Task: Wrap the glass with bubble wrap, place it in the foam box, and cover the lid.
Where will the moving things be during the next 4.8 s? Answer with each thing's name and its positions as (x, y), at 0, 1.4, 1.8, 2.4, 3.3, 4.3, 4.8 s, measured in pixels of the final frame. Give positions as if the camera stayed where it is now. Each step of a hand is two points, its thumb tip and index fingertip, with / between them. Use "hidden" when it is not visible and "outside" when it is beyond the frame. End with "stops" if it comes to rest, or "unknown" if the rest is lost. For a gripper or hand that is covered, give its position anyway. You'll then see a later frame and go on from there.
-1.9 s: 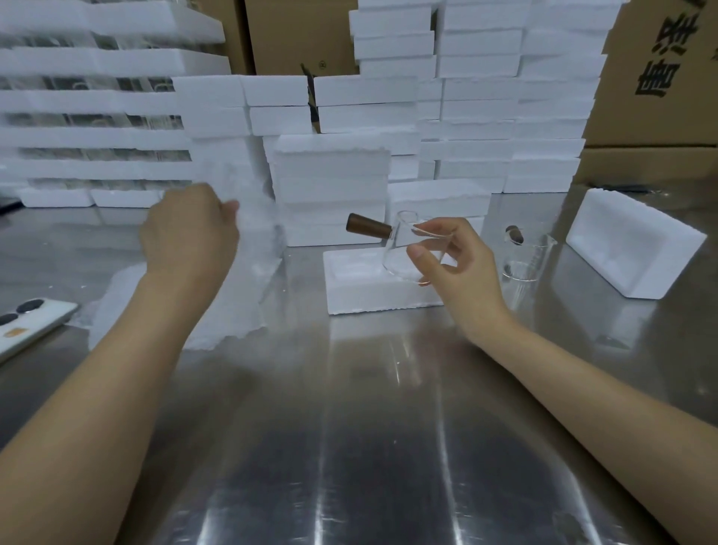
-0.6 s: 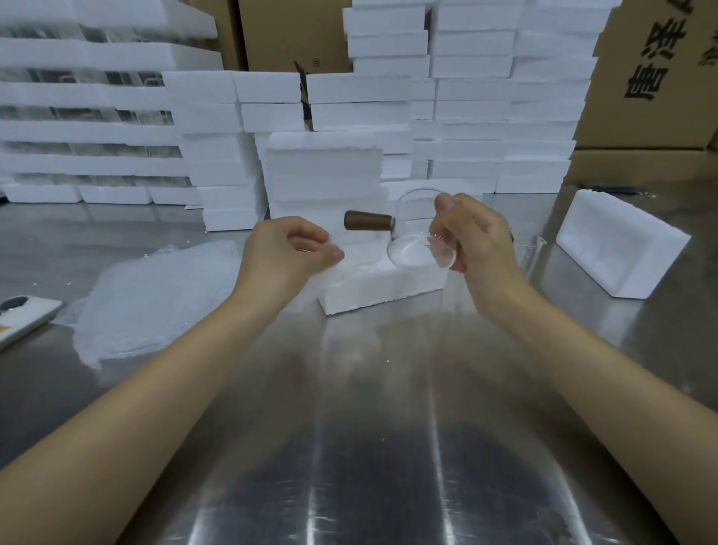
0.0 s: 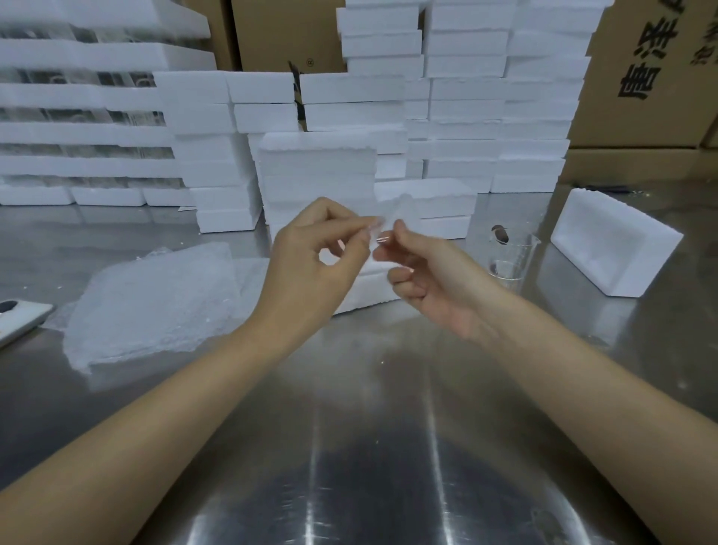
glass cup with wooden handle: (387, 233) (364, 243) (358, 239) (280, 214) (439, 231) (383, 255) (384, 263)
bubble wrap sheet: (379, 225) (413, 277) (406, 275) (303, 213) (435, 224) (383, 245) (384, 254)
left hand: (365, 229)/(387, 215) (375, 240)/(376, 246) (378, 262)/(359, 227) (283, 221)/(288, 201) (379, 224)/(369, 187) (392, 273)/(400, 226) (394, 242)/(391, 213)

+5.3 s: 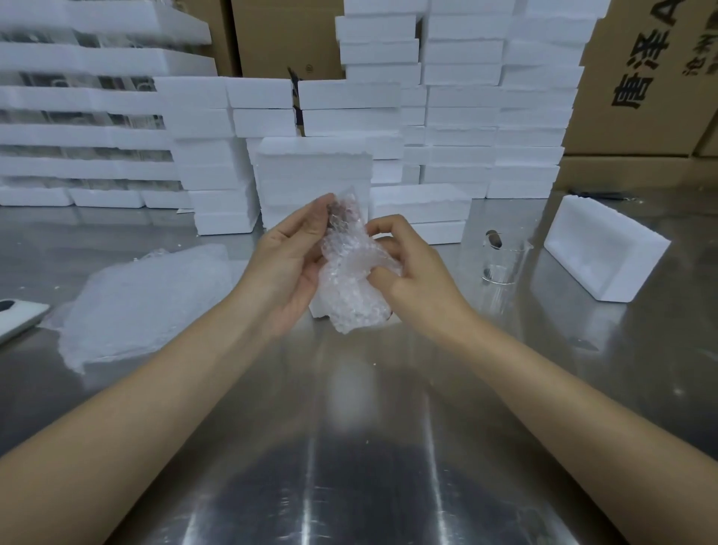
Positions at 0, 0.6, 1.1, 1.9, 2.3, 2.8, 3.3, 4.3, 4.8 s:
glass cup with wooden handle: (358, 270) (365, 277) (371, 273) (355, 250) (363, 272) (337, 260) (370, 256) (353, 242) (365, 237)
bubble wrap sheet: (356, 270) (364, 280) (371, 273) (355, 245) (363, 265) (337, 258) (370, 256) (353, 240) (367, 237)
left hand: (326, 205)/(341, 203) (343, 253)/(353, 247) (371, 251)/(348, 260) (337, 225)/(357, 234) (345, 253)/(366, 249) (319, 235)/(338, 242) (391, 260)/(381, 259) (316, 188)/(347, 218) (320, 241)/(330, 236)
right hand: (374, 269)/(360, 233) (386, 272)/(369, 265) (383, 261)/(373, 255) (364, 233)/(356, 216) (383, 256)/(376, 271) (323, 300)/(329, 222) (359, 273)/(374, 230) (381, 229)/(378, 238) (401, 237)/(412, 240)

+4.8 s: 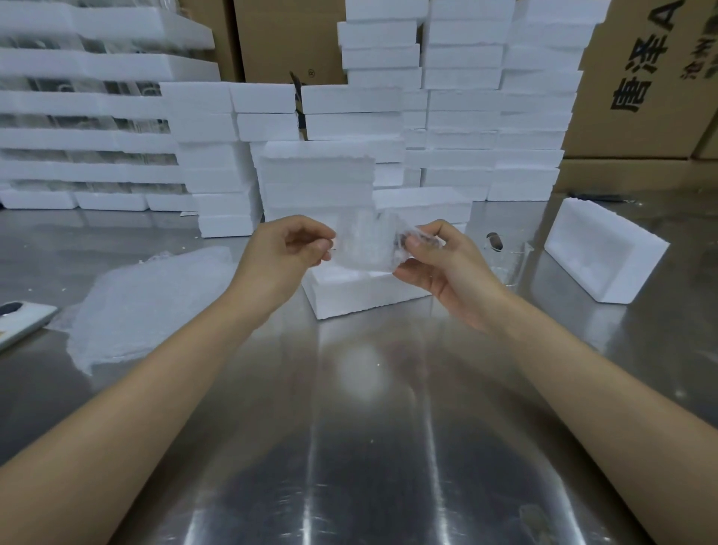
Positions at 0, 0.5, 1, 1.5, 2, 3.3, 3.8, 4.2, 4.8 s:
glass cup with wooden handle: (368, 239) (365, 248) (367, 255) (355, 262) (353, 273) (354, 275) (363, 273) hidden hidden
bubble wrap sheet: (370, 239) (367, 248) (367, 255) (355, 262) (353, 273) (354, 273) (363, 270) hidden hidden
white foam box base: (363, 288) (363, 288) (361, 288) (357, 310) (357, 311) (382, 296) stops
white foam lid: (605, 249) (605, 249) (605, 249) (605, 249) (605, 249) (595, 246) (418, 178) (377, 246) (382, 256)
left hand: (324, 244)/(334, 239) (329, 232)/(341, 259) (352, 263)/(345, 274) (345, 274)/(328, 247) (339, 304)/(331, 237) (375, 303)/(359, 275) (387, 278)/(364, 266) (345, 264)/(308, 205) (361, 285)/(334, 217)
right hand: (404, 240)/(415, 242) (403, 244)/(408, 235) (396, 255)/(391, 238) (383, 263)/(374, 251) (384, 266)/(371, 256) (594, 258)/(618, 231) (483, 217)/(491, 154) (405, 281)/(412, 235) (432, 243)/(420, 232)

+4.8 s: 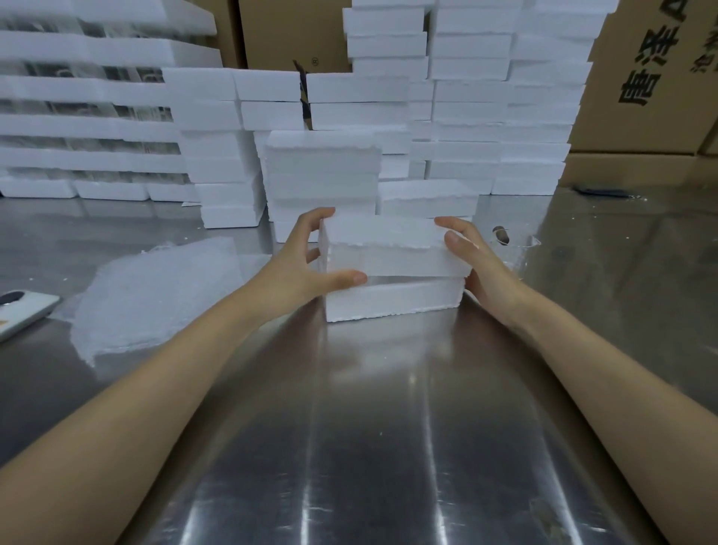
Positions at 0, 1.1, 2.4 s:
white foam box base: (393, 294) (383, 283) (371, 251)
white foam lid: (394, 247) (383, 247) (370, 219)
left hand: (370, 277)/(342, 208) (346, 269)/(330, 211) (330, 243)/(312, 229)
right hand: (441, 236)/(428, 224) (421, 242)/(430, 234) (417, 225)/(418, 207)

